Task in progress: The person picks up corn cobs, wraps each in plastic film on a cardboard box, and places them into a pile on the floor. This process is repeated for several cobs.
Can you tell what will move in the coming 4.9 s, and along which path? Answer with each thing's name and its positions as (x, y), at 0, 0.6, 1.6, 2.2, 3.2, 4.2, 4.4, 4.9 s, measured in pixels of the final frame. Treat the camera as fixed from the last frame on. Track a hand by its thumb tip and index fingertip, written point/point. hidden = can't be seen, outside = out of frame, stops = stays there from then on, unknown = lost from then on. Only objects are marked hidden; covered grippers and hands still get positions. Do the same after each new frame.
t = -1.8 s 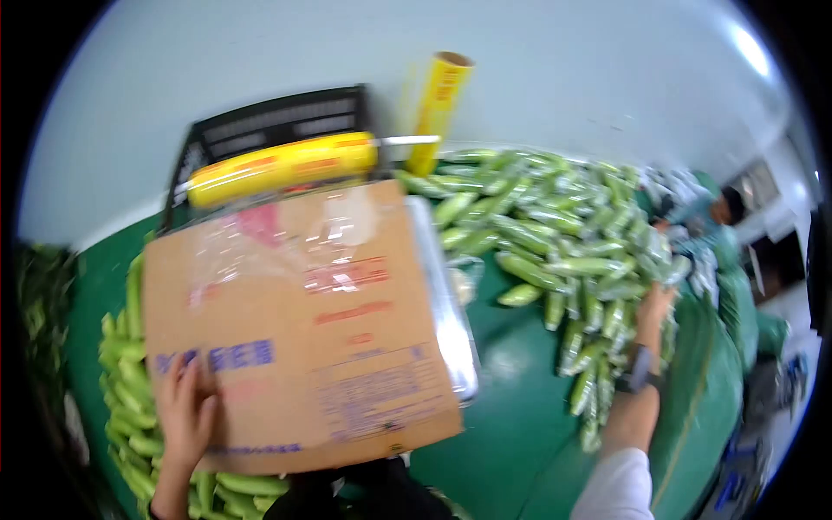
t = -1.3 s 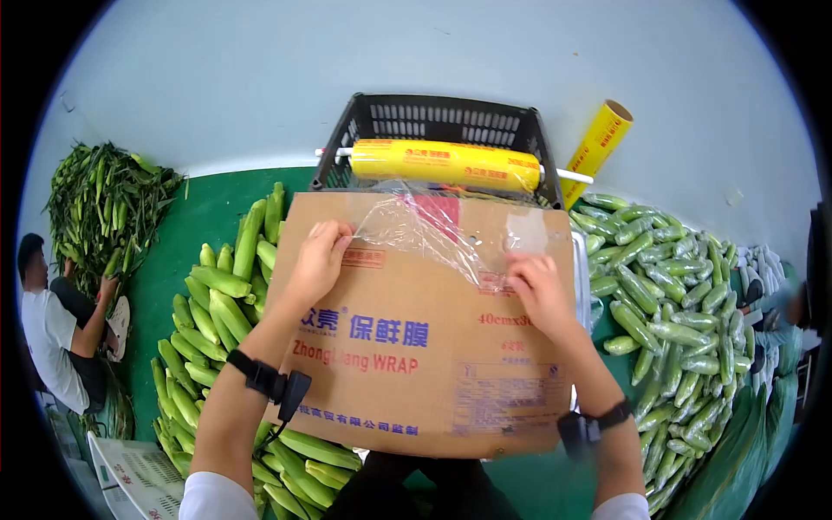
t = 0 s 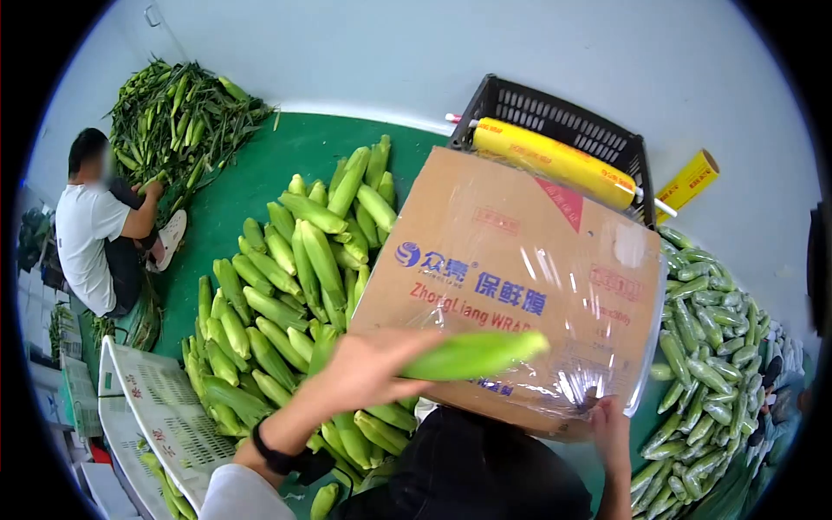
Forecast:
green corn cob: (462, 356) (532, 331) (534, 285) (585, 390) (611, 385) hidden hidden hidden
clear plastic film sheet: (533, 292) (545, 259) (544, 213) (552, 220) (552, 220) (552, 220) (552, 220) (533, 260)
left hand: (423, 377)/(436, 332) (456, 368)/(460, 344) (534, 251)/(549, 220) (594, 331)/(613, 288) (525, 367)/(512, 408) (455, 325)/(472, 294) (489, 267)/(498, 236) (435, 292)/(442, 288)
right hand: (598, 410)/(598, 409) (576, 331)/(583, 320) (545, 313)/(561, 281) (602, 367)/(564, 389) (715, 371)/(691, 356) (739, 380)/(745, 374) (642, 335)/(648, 312) (652, 335)/(651, 335)

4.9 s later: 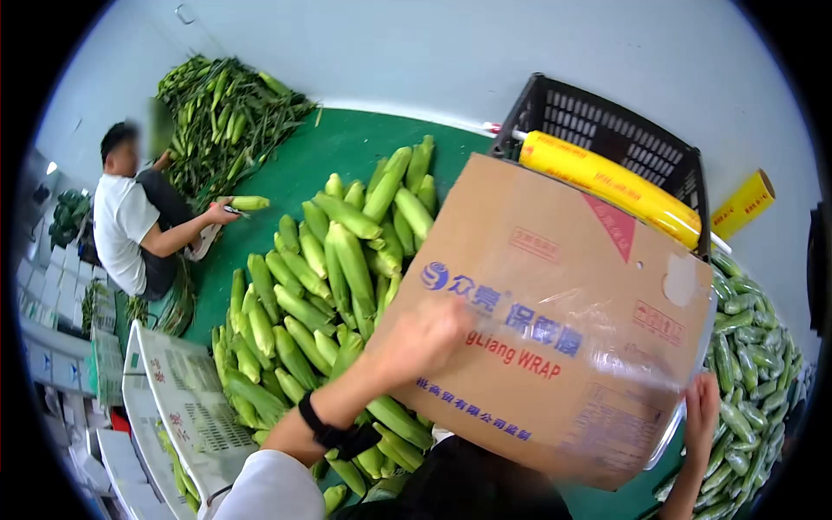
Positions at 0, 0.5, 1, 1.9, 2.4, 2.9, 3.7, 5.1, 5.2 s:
green corn cob: hidden (320, 325) (325, 311) (557, 395) (589, 366) (584, 338) (592, 446) (704, 439) (736, 433)
clear plastic film sheet: (572, 292) (552, 330) (556, 331) (585, 311) (596, 275) (605, 265) (592, 238) stops
left hand: (456, 326)/(463, 323) (351, 388)/(337, 367) (324, 356)/(321, 317) (516, 357)/(531, 354) (592, 336)/(596, 300) (593, 304)/(608, 243) (608, 376)/(632, 330) (611, 463)/(650, 427) (566, 426)/(605, 397)
right hand: (688, 388)/(687, 389) (602, 478)/(600, 477) (599, 476)/(602, 476) (599, 390)/(612, 387) (586, 387)/(614, 360) (586, 373)/(613, 338) (618, 426)/(559, 433) (712, 446)/(699, 426) (743, 433)/(735, 425)

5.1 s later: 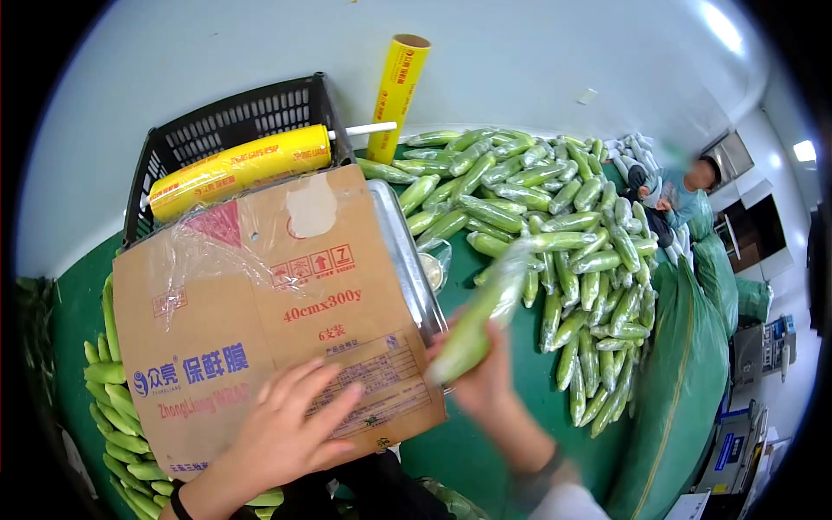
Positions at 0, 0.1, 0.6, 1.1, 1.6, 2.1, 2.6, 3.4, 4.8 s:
green corn cob: (481, 316) (544, 264) hidden hidden hidden hidden hidden hidden hidden
green corn cob: hidden hidden hidden hidden (190, 492) (240, 409) (240, 375) (247, 372) (315, 444)
clear plastic film sheet: (227, 244) (227, 244) (230, 250) (236, 349) (261, 337) (253, 319) (233, 296) (229, 269) (230, 260)
left hand: (339, 442)/(339, 387) (281, 433)/(277, 390) (166, 312)/(159, 293) (188, 481)/(180, 478) (195, 507)/(180, 498) (225, 453)/(207, 396) (246, 440)/(237, 421) (225, 346)/(211, 327) (247, 408)/(226, 360)
right hand: (495, 317)/(459, 310) (553, 257)/(536, 258) (333, 299)/(322, 267) (408, 379)/(413, 382) (394, 404)/(392, 406) (391, 410)/(390, 408) (272, 372)/(273, 345) (255, 394)/(244, 357) (300, 422)/(284, 443)

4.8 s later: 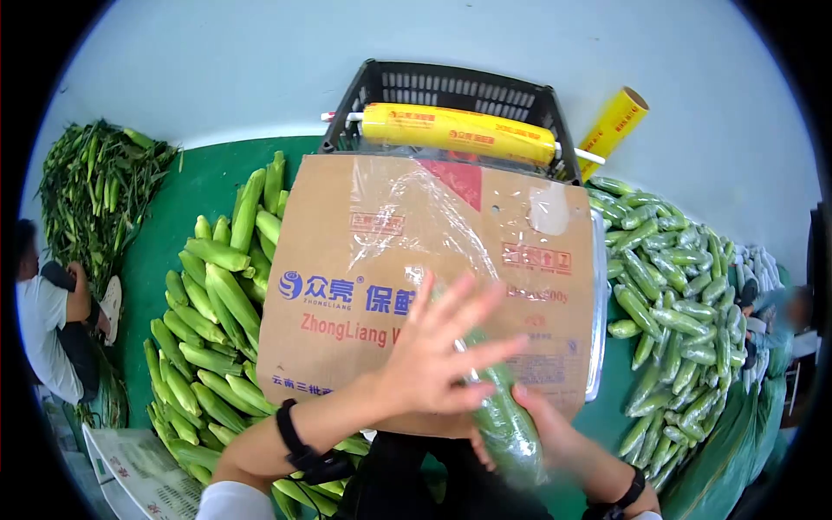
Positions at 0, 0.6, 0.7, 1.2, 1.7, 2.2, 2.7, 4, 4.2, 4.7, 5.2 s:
green corn cob: (498, 409) (466, 353) (494, 375) (613, 374) (599, 402) hidden hidden (623, 401) stops
green corn cob: hidden hidden hidden hidden hidden hidden hidden (475, 368) (440, 347) (458, 373) (430, 275)
clear plastic film sheet: (435, 208) (435, 208) (435, 208) (435, 208) (435, 208) (438, 216) (425, 309) (435, 275) (429, 253) (435, 251) (448, 206)
left hand: (477, 358)/(505, 308) (391, 313)/(395, 307) (401, 341)/(412, 352) (567, 439)/(570, 370) (342, 367)/(348, 337) (355, 230)/(358, 220) (292, 427)/(286, 418) (440, 383)/(464, 336) (388, 401)/(380, 359) (428, 387)/(429, 346) (427, 247)/(439, 198)
right hand: (515, 385)/(466, 401) (556, 344)/(539, 335) (593, 355)/(578, 338) (650, 417)/(608, 339) (598, 420)/(615, 416) (544, 280)/(546, 270) (564, 403)/(564, 404) (561, 389)/(560, 377) (485, 354)/(496, 327) (485, 349)/(499, 347) (456, 308)/(461, 256)

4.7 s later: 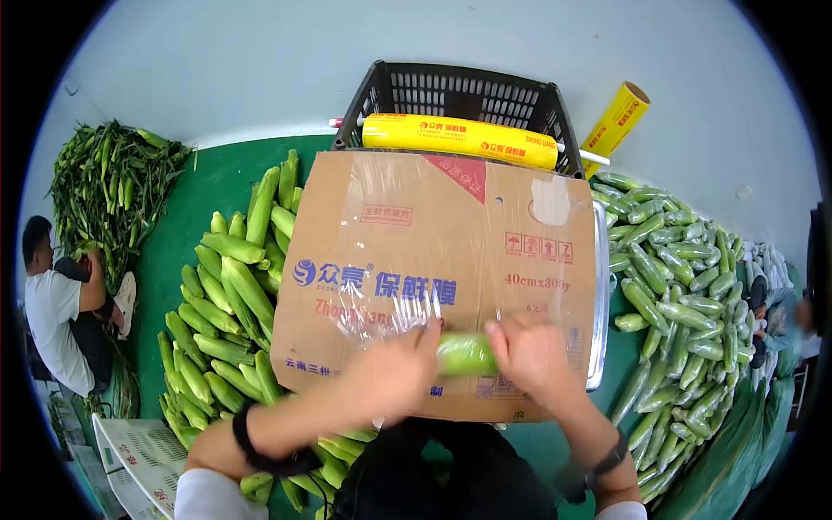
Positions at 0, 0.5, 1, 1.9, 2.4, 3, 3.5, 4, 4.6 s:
green corn cob: (462, 354) (436, 261) (453, 425) (446, 324) (533, 374) (604, 381) hidden hidden hidden
clear plastic film sheet: (442, 240) (455, 199) (462, 225) (453, 205) (453, 205) (453, 205) (453, 205) (442, 252) (434, 285)
left hand: (433, 366)/(434, 327) (434, 236)/(445, 190) (439, 236)/(443, 200) (362, 270)/(373, 256) (438, 354)/(441, 399) (510, 403)/(536, 351) (379, 301)/(383, 264) (311, 285)/(319, 276) (262, 369)/(248, 338)
right hand: (488, 331)/(501, 331) (460, 293)/(464, 243) (483, 447)/(487, 403) (502, 371)/(498, 342) (641, 331)/(615, 319) (629, 391)/(605, 357) (630, 341)/(641, 319) (589, 301)/(584, 304) (554, 386)/(555, 387)

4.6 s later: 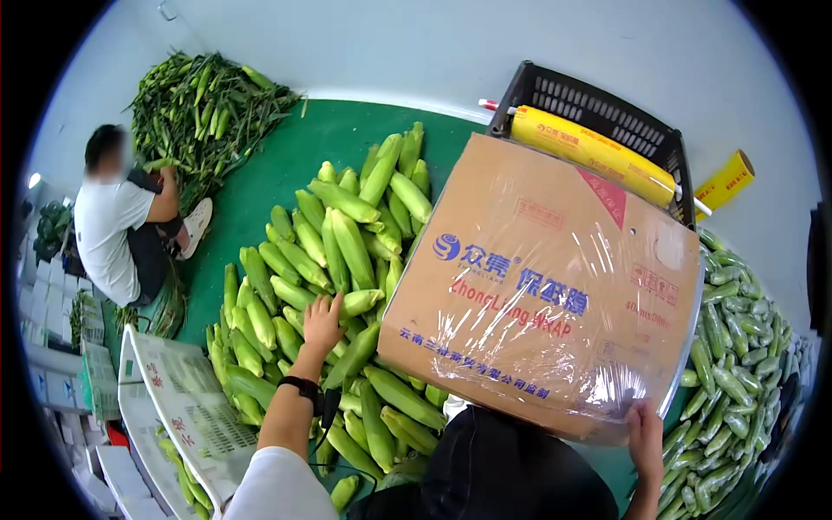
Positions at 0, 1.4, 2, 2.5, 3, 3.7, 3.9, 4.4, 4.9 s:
green corn cob: hidden (579, 327) (583, 278) (537, 428) (626, 335) (647, 354) (654, 378) (683, 404) hidden
clear plastic film sheet: (553, 292) (591, 251) (597, 227) (594, 238) (586, 215) stops
left hand: (343, 330)/(339, 295) (546, 291)/(555, 289) (590, 235)/(594, 188) (599, 245)/(602, 202) (625, 246)/(632, 235) (576, 312)/(572, 342) (582, 366)/(569, 413) (621, 417)/(636, 369) (518, 297)/(534, 263)
right hand: (635, 412)/(634, 414) (613, 325)/(627, 319) (590, 306)/(610, 275) (562, 444)/(584, 411) (631, 318)/(597, 355) (716, 357)/(701, 340) (723, 357)/(707, 346) (685, 422)/(667, 390) (701, 409)/(701, 396)

